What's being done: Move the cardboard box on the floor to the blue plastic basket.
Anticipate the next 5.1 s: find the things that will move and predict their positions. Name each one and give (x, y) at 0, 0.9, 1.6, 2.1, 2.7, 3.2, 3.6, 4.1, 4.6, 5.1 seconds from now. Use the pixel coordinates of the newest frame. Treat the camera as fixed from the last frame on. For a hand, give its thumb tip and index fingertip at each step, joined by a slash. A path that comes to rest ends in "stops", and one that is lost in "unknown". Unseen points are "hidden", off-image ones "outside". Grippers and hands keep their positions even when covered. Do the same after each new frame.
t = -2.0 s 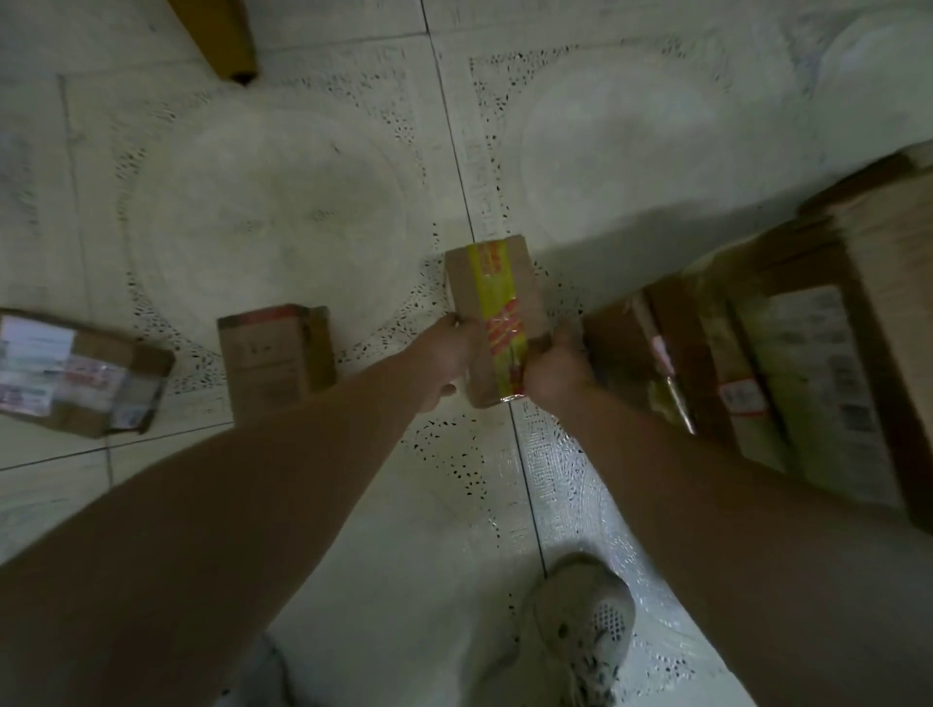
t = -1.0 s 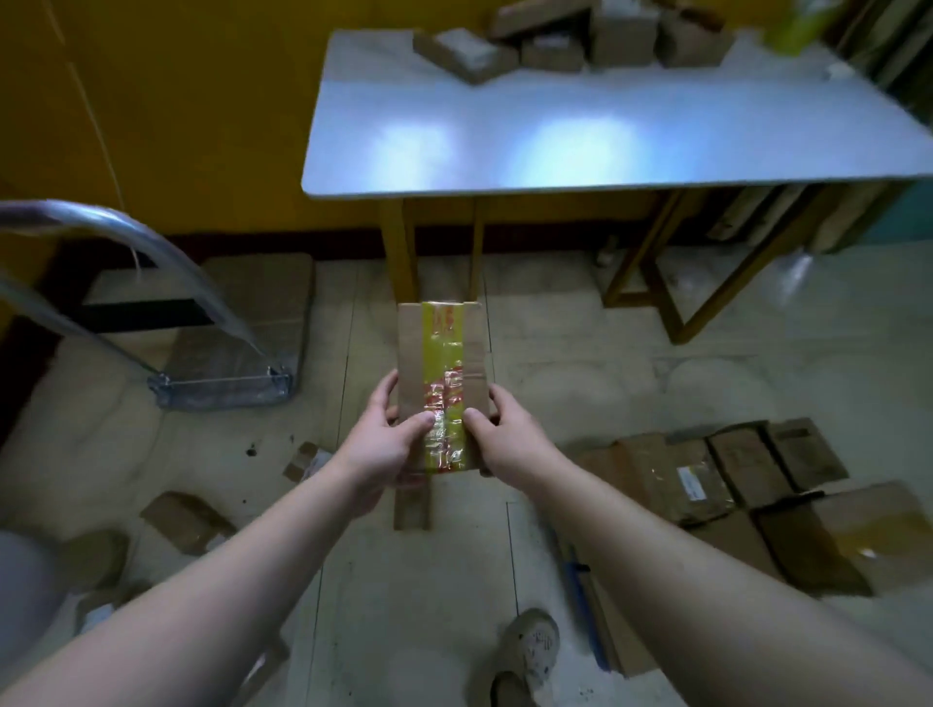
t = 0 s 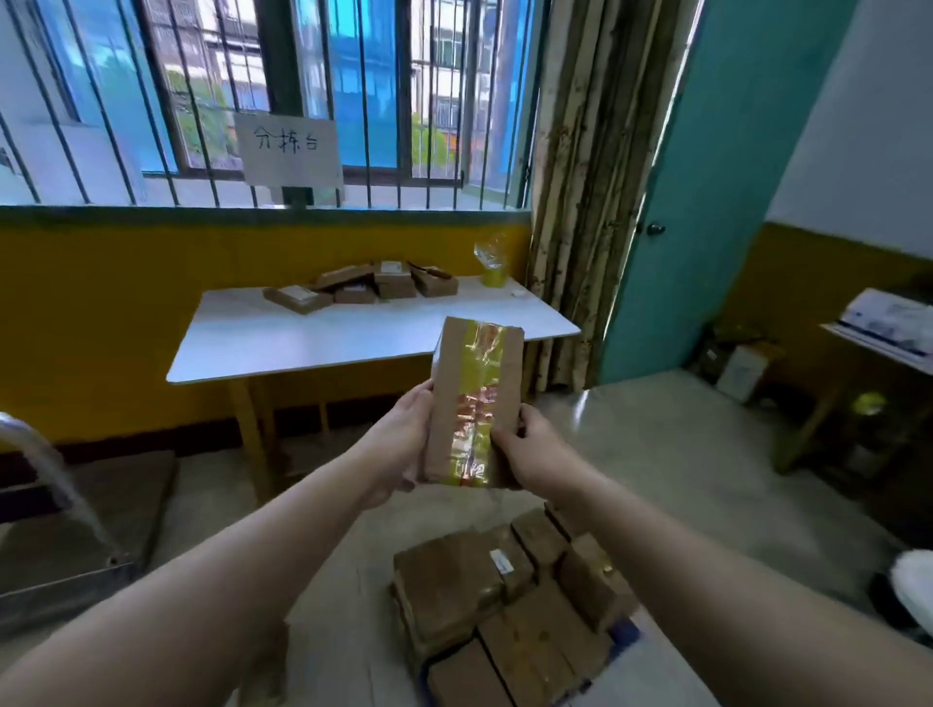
cardboard box with yellow and red tape: (474, 402) (568, 434) (568, 585) (566, 613) stops
left hand: (430, 388)/(432, 375) (561, 445)/(535, 426) (570, 595)/(540, 578) (568, 623)/(540, 609) (525, 609)/(486, 607) (308, 669)/(237, 659) outside outside outside outside
right hand: (492, 415)/(491, 406) (603, 427)/(591, 438) (599, 570)/(592, 544) (604, 591)/(593, 567) (573, 572)/(564, 549) (406, 587)/(394, 545) (224, 571)/(227, 532) outside outside outside

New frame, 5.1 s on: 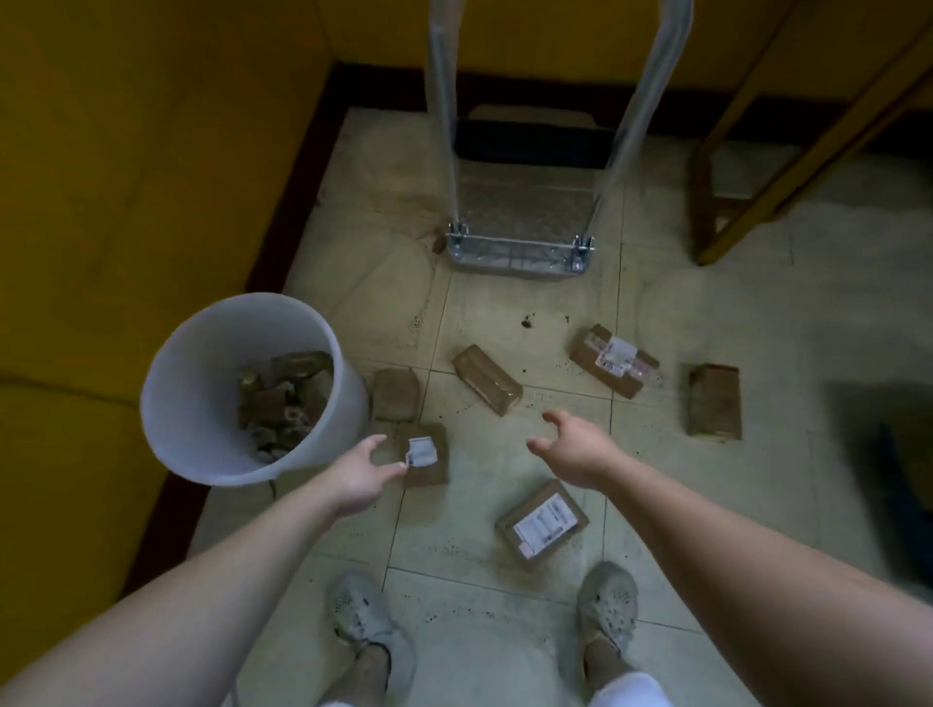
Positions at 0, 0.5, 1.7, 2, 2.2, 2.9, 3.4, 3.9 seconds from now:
square cardboard box with torn white label: (421, 453) (421, 453) (614, 449) outside hidden hidden hidden outside
left hand: (402, 462)/(378, 433) (408, 459)/(388, 449) (561, 481)/(546, 394) unknown
right hand: (524, 436)/(542, 407) (438, 456)/(457, 445) (665, 532)/(690, 494) unknown

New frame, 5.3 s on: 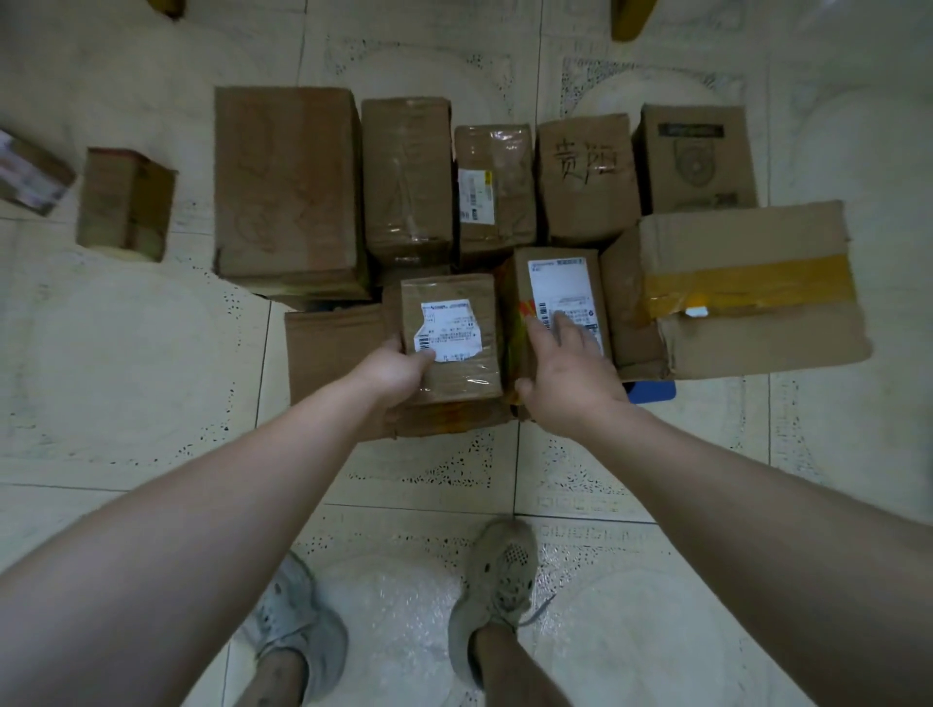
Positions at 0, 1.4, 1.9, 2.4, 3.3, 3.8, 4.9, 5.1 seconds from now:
narrow cardboard box with red edge: (127, 204) (127, 204) (127, 204) (97, 192) hidden hidden hidden hidden
left hand: (430, 348)/(414, 337) outside outside (52, 198)/(68, 189) unknown
right hand: (521, 374)/(533, 306) outside (34, 169)/(96, 166) (74, 198)/(96, 192) unknown

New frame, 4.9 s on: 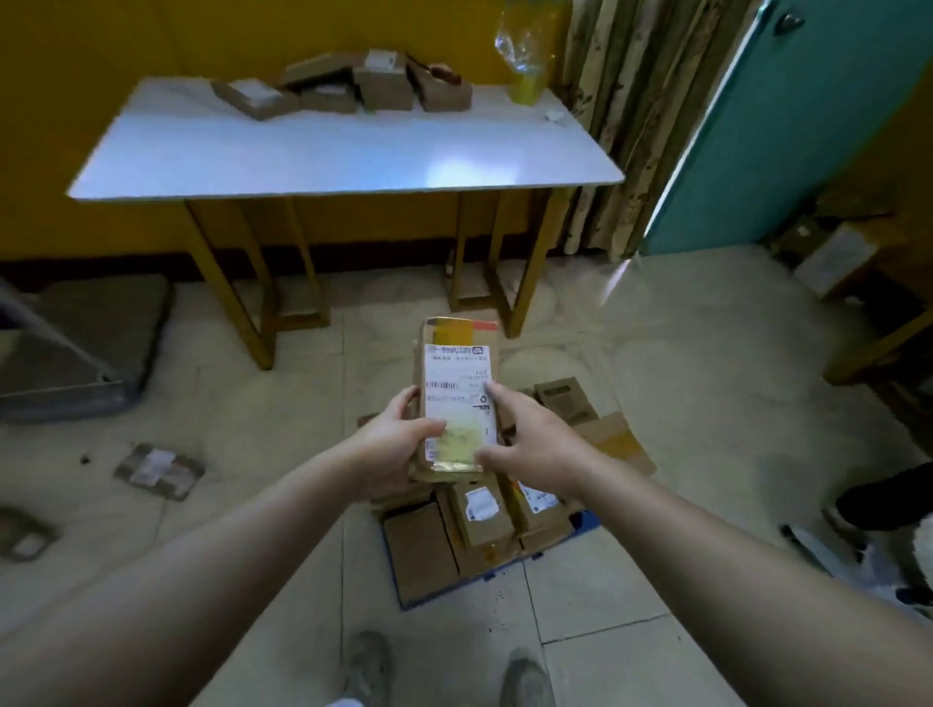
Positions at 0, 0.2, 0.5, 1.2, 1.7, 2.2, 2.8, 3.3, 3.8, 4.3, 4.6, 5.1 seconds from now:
narrow cardboard box with red edge: (456, 398) (440, 469) (437, 536) (442, 533) (445, 531) (442, 533) (402, 547) (428, 540) (420, 537) (423, 537) (426, 537) (416, 545)
left hand: (443, 426)/(419, 385) (430, 499)/(399, 468) (430, 564)/(406, 542) (439, 556)/(433, 545) (445, 554)/(431, 541) (444, 551)/(424, 533) (329, 574)/(303, 542) (422, 546)/(397, 534) (414, 555)/(407, 547) (424, 552)/(403, 541) (422, 551)/(409, 539) (408, 560)/(403, 546)
right hand: (471, 454)/(486, 373) (467, 492)/(456, 432) (477, 521)/(474, 481) (484, 546)/(476, 512) (487, 541)/(480, 514) (482, 536)/(478, 511) (383, 514)/(384, 478) (454, 550)/(454, 525) (445, 557)/(444, 528) (438, 567)/(434, 532) (447, 564)/(438, 537) (442, 571)/(428, 544)

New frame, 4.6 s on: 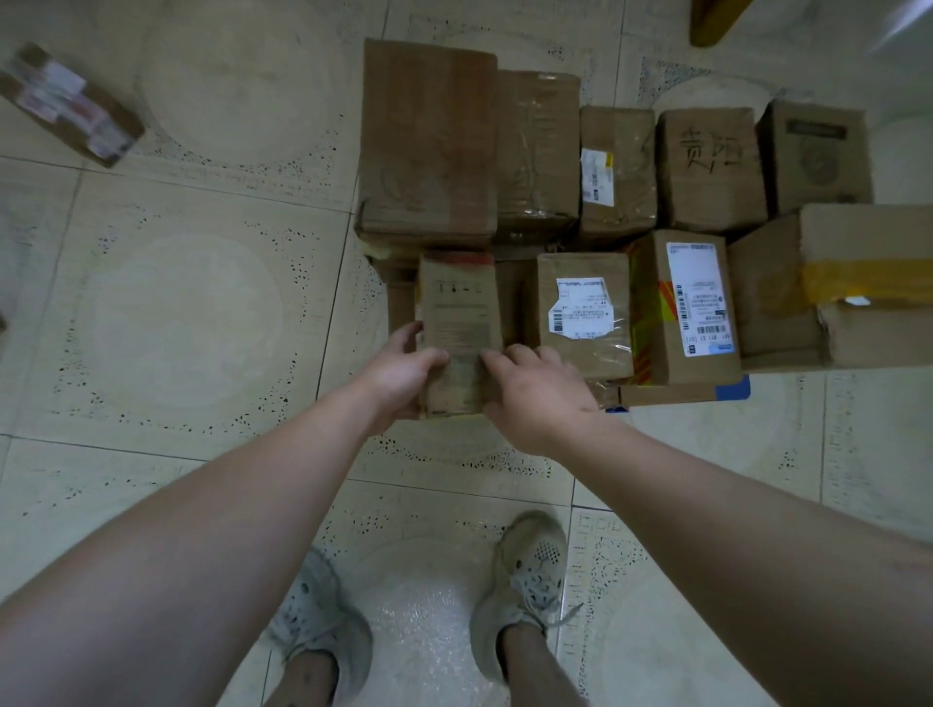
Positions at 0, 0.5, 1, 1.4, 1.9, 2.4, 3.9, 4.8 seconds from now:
narrow cardboard box with red edge: (459, 331) (436, 337) (426, 346) (438, 347) (432, 336) (435, 347) stops
left hand: (445, 352)/(427, 322) (417, 356)/(415, 331) (403, 363)/(395, 324) (395, 351)/(402, 343) (412, 358)/(405, 324) (305, 313)/(272, 275) outside outside
right hand: (486, 390)/(481, 337) (471, 395)/(460, 343) (466, 379)/(459, 332) (452, 387)/(456, 331) (447, 376)/(457, 320) (423, 349)/(434, 280) outside outside

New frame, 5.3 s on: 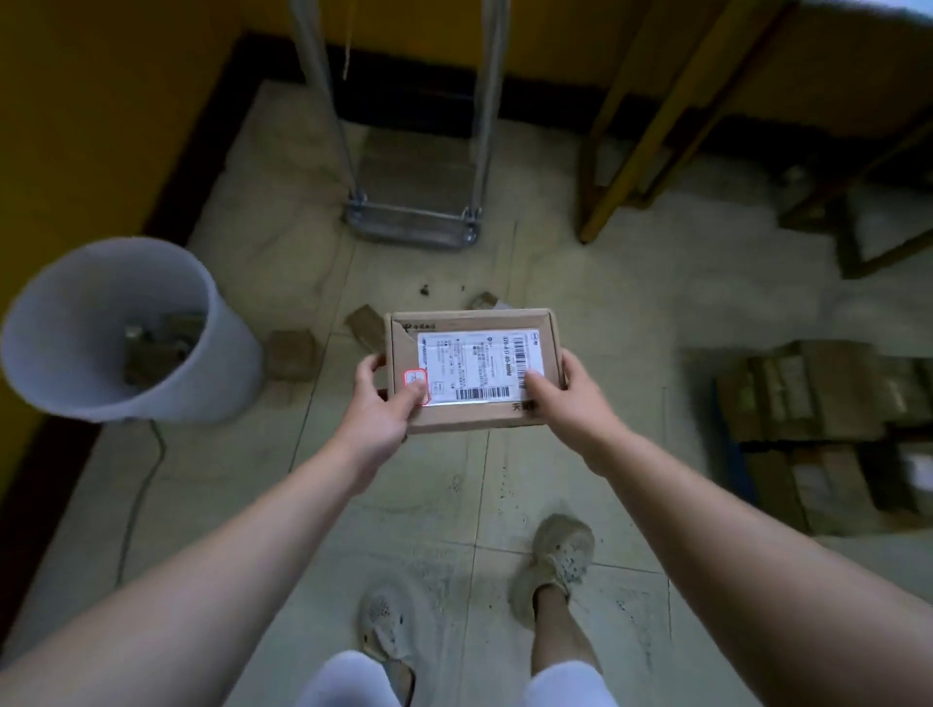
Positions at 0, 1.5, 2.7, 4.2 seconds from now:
flat cardboard box with large shipping label: (474, 369) outside outside (864, 481)
left hand: (421, 378)/(383, 351) outside outside (860, 534)/(842, 491)
right hand: (527, 371)/(538, 348) outside outside (892, 529)/(915, 489)

